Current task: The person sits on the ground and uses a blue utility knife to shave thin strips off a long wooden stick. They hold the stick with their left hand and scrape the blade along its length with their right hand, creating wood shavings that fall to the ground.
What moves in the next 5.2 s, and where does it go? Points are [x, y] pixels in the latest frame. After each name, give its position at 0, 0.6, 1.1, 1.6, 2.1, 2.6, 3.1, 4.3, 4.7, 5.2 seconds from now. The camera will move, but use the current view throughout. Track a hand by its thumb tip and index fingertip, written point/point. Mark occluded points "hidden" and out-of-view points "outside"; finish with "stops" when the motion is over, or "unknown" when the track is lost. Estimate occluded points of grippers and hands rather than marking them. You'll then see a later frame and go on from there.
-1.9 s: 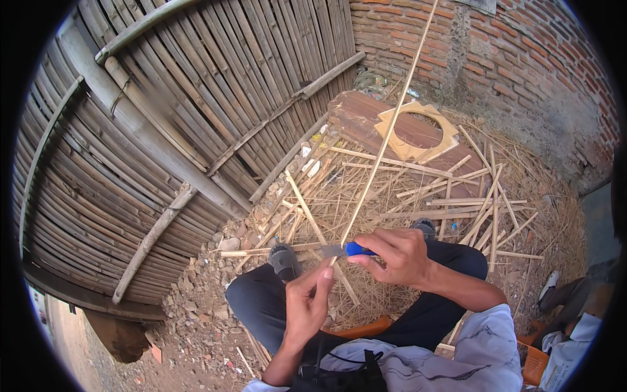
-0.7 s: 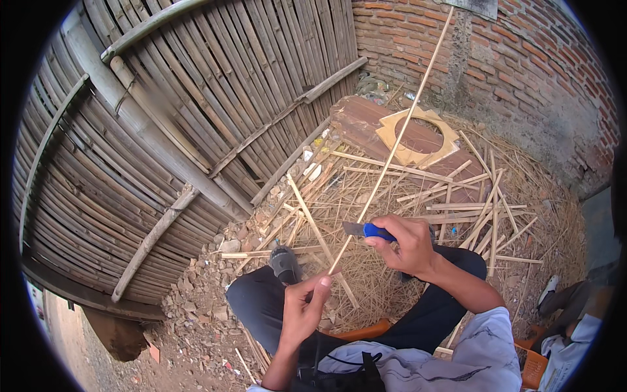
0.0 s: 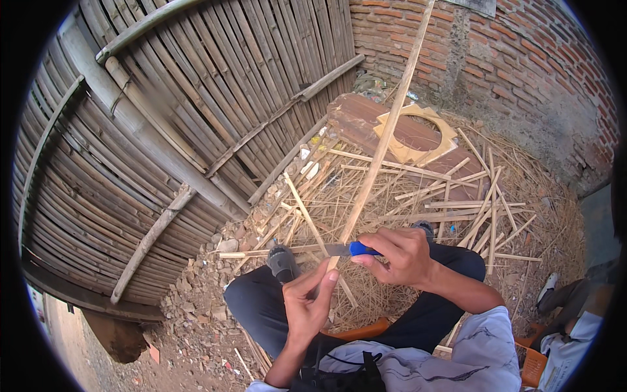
long bamboo strip: [387, 135] [396, 172] [386, 198] [335, 208] [311, 150] [368, 132] [367, 131] [360, 134] [357, 137] [367, 140]
blue utility knife: [360, 249] [436, 162] [452, 136] [473, 124] [392, 182] [353, 244] [349, 251] [345, 261] [344, 259] [374, 212]
left hand: [334, 274]/[329, 256] [320, 299]/[318, 285] [295, 314]/[296, 304] [232, 323]/[237, 317] [266, 282]/[287, 288] [311, 266]/[335, 264] [328, 264]/[333, 257] [347, 271]/[339, 255] [346, 264]/[338, 256] [329, 267]/[326, 250]
right hand: [356, 258]/[363, 239] [426, 160]/[430, 155] [450, 131]/[453, 129] [466, 126]/[465, 132] [384, 187]/[387, 183] [348, 255]/[354, 237] [344, 263]/[352, 244] [345, 270]/[345, 253] [344, 267]/[345, 252] [365, 222]/[373, 207]

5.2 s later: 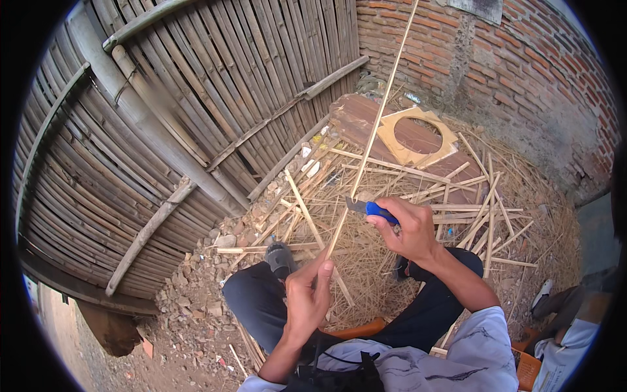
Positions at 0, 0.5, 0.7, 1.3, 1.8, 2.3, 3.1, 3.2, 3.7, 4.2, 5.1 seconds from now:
long bamboo strip: [372, 139] [377, 167] [381, 180] [323, 195] [331, 179] [379, 193] [374, 166] [377, 152] [377, 149] [367, 171] [333, 194]
blue utility knife: [377, 210] [403, 173] [428, 147] [428, 169] [402, 191] [406, 175] [362, 234] [356, 240] [356, 238] [365, 226] [400, 175]
left hand: [331, 263]/[328, 246] [319, 287]/[318, 274] [305, 304]/[306, 291] [249, 317]/[265, 325] [259, 306]/[274, 318] [294, 296]/[308, 307] [331, 265]/[327, 270] [332, 262]/[327, 266] [334, 253]/[326, 273] [328, 264]/[318, 287] [296, 287]/[299, 305]
right hand: [368, 219]/[376, 204] [395, 175]/[401, 165] [421, 146]/[423, 142] [422, 174]/[428, 169] [395, 200]/[413, 200] [384, 181]/[375, 176] [355, 242]/[362, 224] [350, 251]/[356, 232] [351, 250]/[356, 230] [359, 235]/[366, 218] [393, 180]/[400, 174]

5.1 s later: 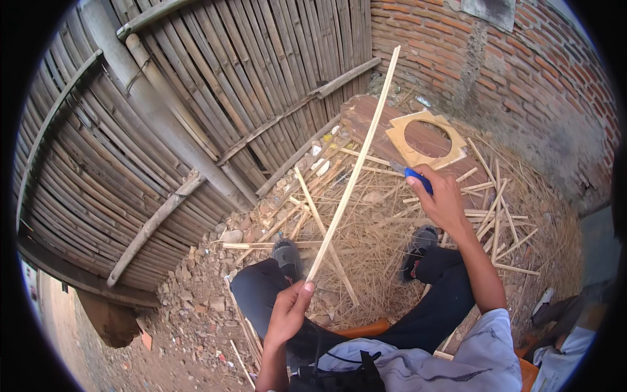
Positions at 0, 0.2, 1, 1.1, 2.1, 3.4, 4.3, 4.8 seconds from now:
long bamboo strip: [348, 192] [358, 174] [377, 178] [379, 180] [356, 225] stops
blue utility knife: [414, 176] [378, 228] [364, 252] [368, 247] [436, 120] [448, 139] [448, 139] [451, 150]
left hand: [308, 284]/[309, 302] [320, 274]/[319, 293] [341, 271]/[336, 276] [340, 273]/[336, 280] [308, 307]/[303, 319] [284, 310]/[273, 320] [279, 311]/[268, 320] [298, 296]/[277, 274]
right hand: [408, 181]/[414, 175] [371, 236]/[378, 220] [359, 261]/[366, 243] [361, 259]/[368, 240] [430, 118]/[434, 117] [434, 144]/[429, 137] [431, 141]/[431, 132] [422, 148]/[416, 142]

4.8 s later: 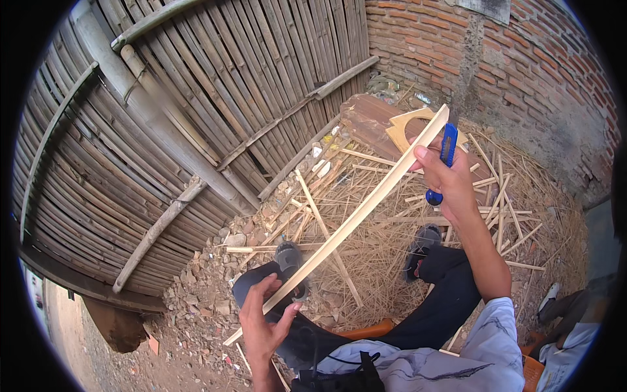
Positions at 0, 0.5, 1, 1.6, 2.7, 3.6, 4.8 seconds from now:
long bamboo strip: [349, 226] [361, 229] [369, 225] [366, 239] [341, 244] [354, 255] [350, 241]
blue utility knife: [448, 149] [402, 226] [368, 264] [375, 261] [390, 228] [403, 211] [363, 255]
left hand: [297, 300]/[276, 278] [333, 281]/[327, 265] [346, 277]/[338, 263] [345, 283]/[341, 268] [322, 287]/[329, 278] [330, 298]/[338, 289] [335, 280]/[332, 268]
right hand: [417, 148]/[412, 142] [396, 234]/[396, 218] [359, 275]/[367, 256] [373, 264]/[382, 249] [381, 235]/[389, 220] [395, 215]/[404, 201] [356, 265]/[364, 248]

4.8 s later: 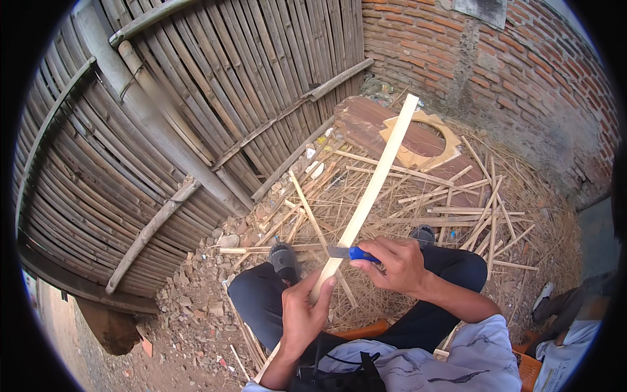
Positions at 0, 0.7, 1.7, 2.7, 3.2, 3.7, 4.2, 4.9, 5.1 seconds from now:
long bamboo strip: [347, 240] [336, 267] [340, 253] [359, 211] [370, 204] [362, 222] [347, 235] [368, 227] [361, 240]
blue utility knife: [361, 254] [421, 171] [412, 189] [399, 221] [365, 256] [398, 213] [413, 209] [381, 241] [399, 217]
left hand: [333, 279]/[329, 267] [315, 309]/[316, 298] [322, 295]/[320, 285] [317, 284]/[313, 283] [332, 284]/[329, 276] [324, 298]/[326, 294] [312, 301]/[318, 307] [331, 296]/[336, 291] [325, 303]/[332, 299]
right hand: [354, 264]/[361, 247] [410, 175]/[417, 166] [394, 197]/[385, 193] [390, 229]/[397, 218] [357, 267]/[368, 248] [392, 216]/[400, 202] [404, 214]/[410, 207] [372, 252]/[382, 238] [391, 223]/[399, 211]

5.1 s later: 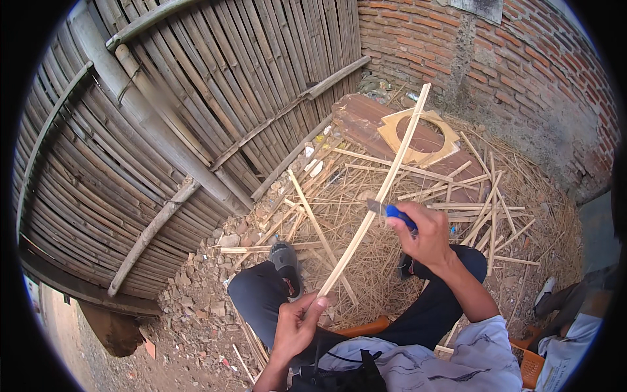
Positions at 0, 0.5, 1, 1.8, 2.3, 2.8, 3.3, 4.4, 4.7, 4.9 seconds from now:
long bamboo strip: [359, 236] [334, 253] [361, 220] [371, 218] [402, 210] [398, 188] [401, 185] [358, 236] [326, 207] [348, 175]
blue utility knife: [396, 213] [455, 135] [378, 245] [389, 241] [423, 203] [386, 254] [373, 263] [479, 126] [445, 157] [383, 231]
left hand: [324, 300]/[331, 296] [297, 312]/[300, 310] [326, 283]/[331, 275] [345, 278]/[339, 256] [348, 287]/[340, 263] [348, 280]/[348, 273] [347, 281]/[354, 270] [282, 313]/[293, 316] [276, 296]/[292, 303] [305, 275]/[321, 278]
right hand: [389, 219]/[396, 207] [455, 138]/[454, 143] [371, 254]/[379, 238] [371, 250]/[374, 236] [401, 206]/[391, 204] [376, 262]/[382, 246] [363, 273]/[374, 256] [477, 122]/[476, 127] [442, 158]/[443, 159] [374, 240]/[382, 226]

